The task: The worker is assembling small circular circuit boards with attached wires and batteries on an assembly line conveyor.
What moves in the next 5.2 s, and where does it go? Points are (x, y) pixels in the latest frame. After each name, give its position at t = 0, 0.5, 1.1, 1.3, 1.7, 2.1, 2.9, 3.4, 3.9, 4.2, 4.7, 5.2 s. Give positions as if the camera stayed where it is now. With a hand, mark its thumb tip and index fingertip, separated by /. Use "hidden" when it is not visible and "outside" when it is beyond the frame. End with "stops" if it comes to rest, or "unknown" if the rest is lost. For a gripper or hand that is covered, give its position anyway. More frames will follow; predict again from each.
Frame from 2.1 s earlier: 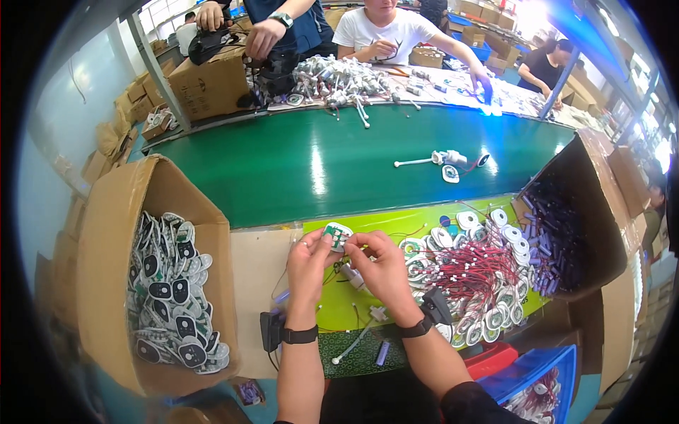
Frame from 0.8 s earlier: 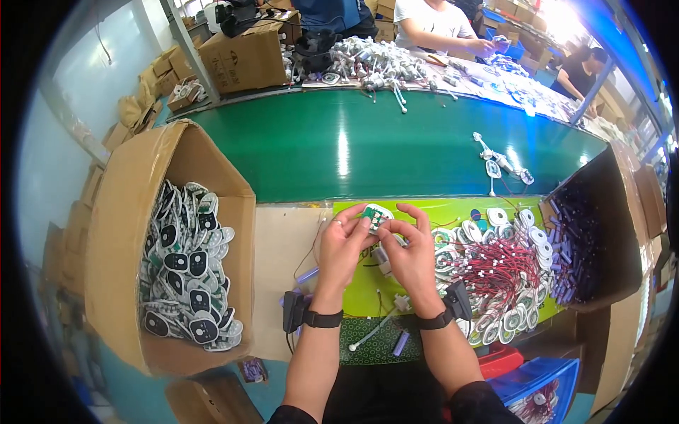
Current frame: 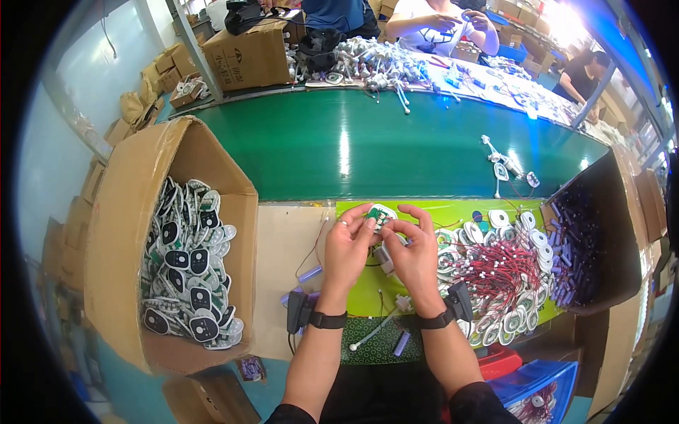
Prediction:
white circuit board assembly with wired pump and tubes: (380, 218) (380, 215) (379, 214) (380, 215) (379, 215) (375, 214) (378, 213) (377, 213) (371, 153) (353, 107) (318, 105) (334, 113)
left hand: (372, 220)/(372, 206) (373, 219)/(373, 205) (372, 219)/(371, 204) (372, 219)/(372, 205) (372, 218)/(371, 205) (364, 215)/(362, 203) (371, 218)/(369, 202) (369, 213)/(366, 198) (365, 144)/(365, 135) (347, 102)/(347, 94) (312, 100)/(311, 97) (379, 152)/(366, 148)
right hand: (388, 231)/(389, 227) (387, 231)/(388, 227) (386, 229)/(385, 225) (387, 230)/(386, 226) (386, 229)/(384, 225) (384, 228)/(383, 223) (386, 226)/(384, 222) (383, 228)/(382, 221) (404, 219)/(404, 193) (402, 225)/(398, 208) (374, 242)/(369, 227) (379, 238)/(370, 229)

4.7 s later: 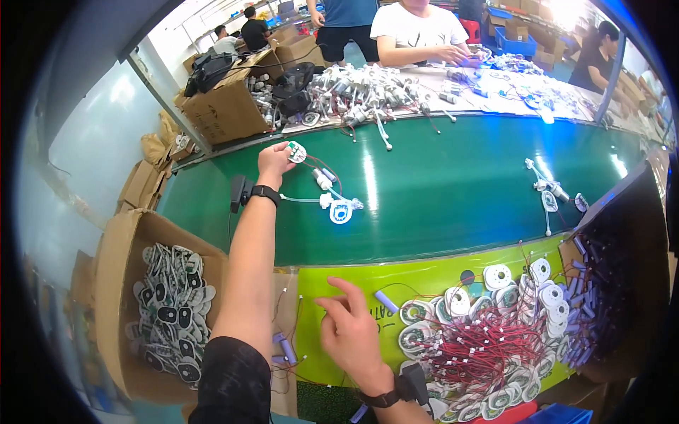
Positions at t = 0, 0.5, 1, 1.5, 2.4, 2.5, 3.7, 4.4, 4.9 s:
white circuit board assembly with wired pump and tubes: (296, 153) (299, 167) (300, 169) (312, 169) (315, 193) stops
left hand: (290, 148)/(291, 143) (353, 204)/(340, 200) (357, 206)/(356, 193) (376, 209)/(351, 201) (239, 294)/(239, 287) (229, 307)/(229, 299) (302, 344)/(297, 339) (200, 359)/(193, 349) (234, 331)/(236, 313)
right hand: (331, 315)/(322, 302) (338, 311)/(325, 303) (337, 307)/(326, 299) (337, 305)/(328, 298) (344, 300)/(333, 294) (347, 299)/(335, 293) (321, 307)/(311, 300) (321, 303)/(316, 299) (304, 339)/(290, 325)

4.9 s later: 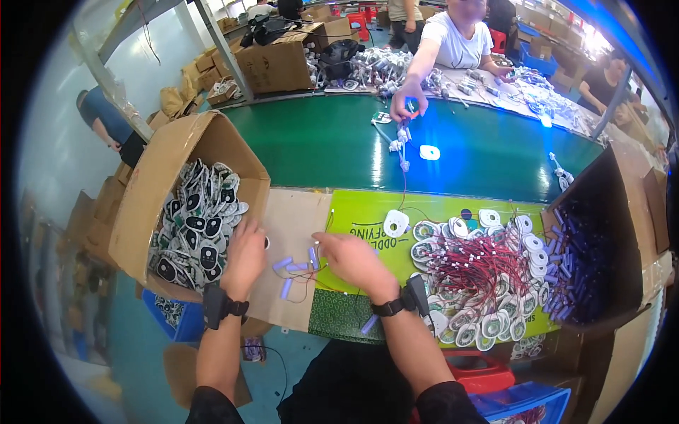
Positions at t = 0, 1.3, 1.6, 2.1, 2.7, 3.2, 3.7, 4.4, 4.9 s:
oval black-and-white panel with green circuit board: hidden hidden (246, 287) (246, 287) (246, 287) (246, 287) (257, 278) (315, 218) (347, 222)
purple battery with wire lead: (369, 323) (369, 323) (369, 323) (369, 323) (369, 323) (371, 325) (382, 311) (383, 289) (384, 272)
white LED ring with red wire: (396, 224) (355, 225) (319, 265) (462, 384) (509, 360) hidden hidden hidden hidden
left hand: (259, 245)/(265, 228) (349, 185)/(344, 183) (330, 274)/(327, 252) (279, 286)/(267, 263) (291, 292)/(289, 277) (264, 305)/(251, 281) (264, 290)/(253, 265) (322, 211)/(319, 198) (360, 223)/(368, 222)
right hand: (330, 248)/(320, 235) (360, 193)/(364, 182) (342, 254)/(337, 241) (496, 376)/(486, 379) (514, 365)/(514, 363) (355, 323)/(359, 303) (379, 323)/(382, 296) (362, 274)/(367, 267) (385, 236)/(387, 238)

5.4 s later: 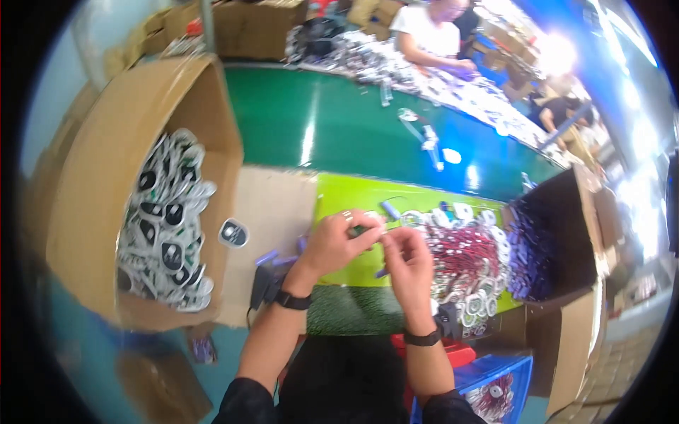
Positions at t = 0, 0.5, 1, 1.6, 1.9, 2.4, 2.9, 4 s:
oval black-and-white panel with green circuit board: (367, 224) (352, 299) (351, 289) (352, 287) (350, 287) (346, 286) (358, 293) (353, 293)
purple battery with wire lead: (382, 272) (371, 336) (385, 337) hidden hidden hidden (381, 326) (373, 326)
left hand: (377, 231)/(378, 229) (351, 304)/(356, 298) (340, 287)/(343, 268) (344, 288)/(346, 269) (346, 292)/(347, 273) (342, 289)/(341, 270) (347, 293)/(348, 275) (337, 292)/(338, 274)
right hand: (385, 239)/(388, 236) (364, 311)/(360, 308) (367, 302)/(368, 299) (361, 301)/(362, 293) (360, 300)/(360, 293) (358, 296)/(357, 291) (453, 284)/(452, 276) (497, 197)/(494, 195)

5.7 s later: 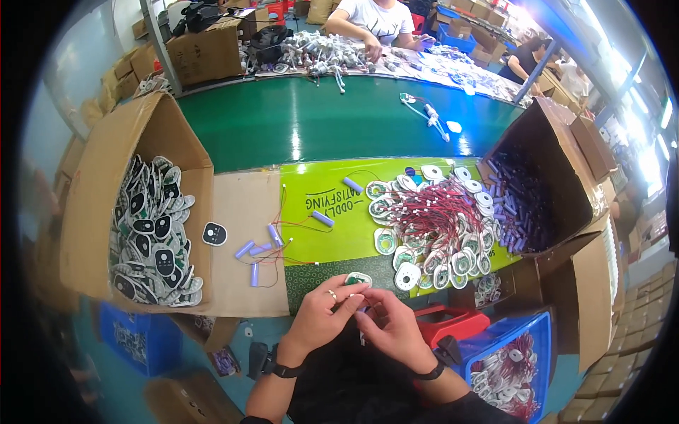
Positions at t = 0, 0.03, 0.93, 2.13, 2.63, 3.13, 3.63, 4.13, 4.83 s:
oval black-and-white panel with green circuit board: (358, 281) (358, 280) (354, 282) (346, 276) (345, 277) (345, 277) (350, 197) (309, 105) (269, 91)
purple battery with wire lead: (364, 311) (363, 308) (361, 306) (363, 304) (364, 306) (362, 304) (369, 252) (318, 131) (282, 119)
white LED ring with red wire: (363, 338) (363, 337) (372, 331) (370, 319) (369, 318) (372, 319) (379, 291) (358, 199) (306, 135)
left hand: (359, 298)/(364, 285) (358, 298)/(363, 284) (354, 293)/(356, 288) (340, 279)/(342, 263) (342, 282)/(341, 266) (339, 277)/(340, 259) (336, 192)/(338, 164) (303, 99)/(303, 89) (264, 86)/(263, 81)
right hand: (360, 318)/(360, 297) (360, 315)/(361, 295) (367, 301)/(366, 298) (358, 278)/(360, 273) (360, 277)/(359, 271) (363, 283)/(361, 274) (361, 278)/(360, 276) (355, 221)/(360, 208) (345, 291)/(340, 273)

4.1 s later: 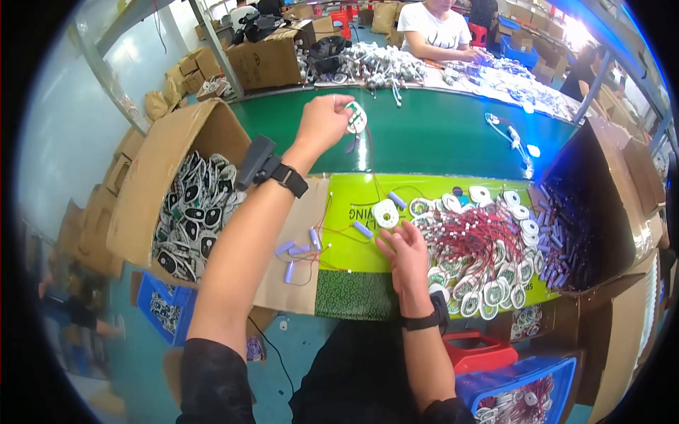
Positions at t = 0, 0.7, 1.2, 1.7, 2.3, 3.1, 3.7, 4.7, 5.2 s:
oval black-and-white panel with green circuit board: (355, 118) (326, 100) (322, 110) (329, 115) stops
oval black-and-white panel with green circuit board: (255, 231) (255, 231) (255, 231) (255, 231) (260, 223) (298, 279) (341, 274) (349, 283) (347, 282)
purple battery with wire lead: (352, 145) (336, 126) (342, 130) stops
purple battery with wire lead: (363, 230) (363, 230) (363, 230) (363, 230) (363, 230) (364, 247) (364, 265) (364, 300) hidden
white LED ring with red wire: (385, 214) (357, 142) (364, 145) stops
left hand: (350, 112)/(350, 102) (321, 95)/(320, 90) (318, 115)/(316, 113) (256, 209)/(261, 200) (263, 234)/(264, 226) (311, 291)/(302, 269) (327, 277)/(328, 256) (356, 290)/(361, 292) (352, 283)/(358, 269)
right hand: (393, 235)/(402, 222) (370, 301)/(368, 283) (373, 295)/(370, 281) (380, 288)/(376, 279) (381, 284)/(377, 276) (350, 223)/(350, 220) (350, 291)/(352, 288) (369, 294)/(371, 289) (378, 288)/(378, 286)

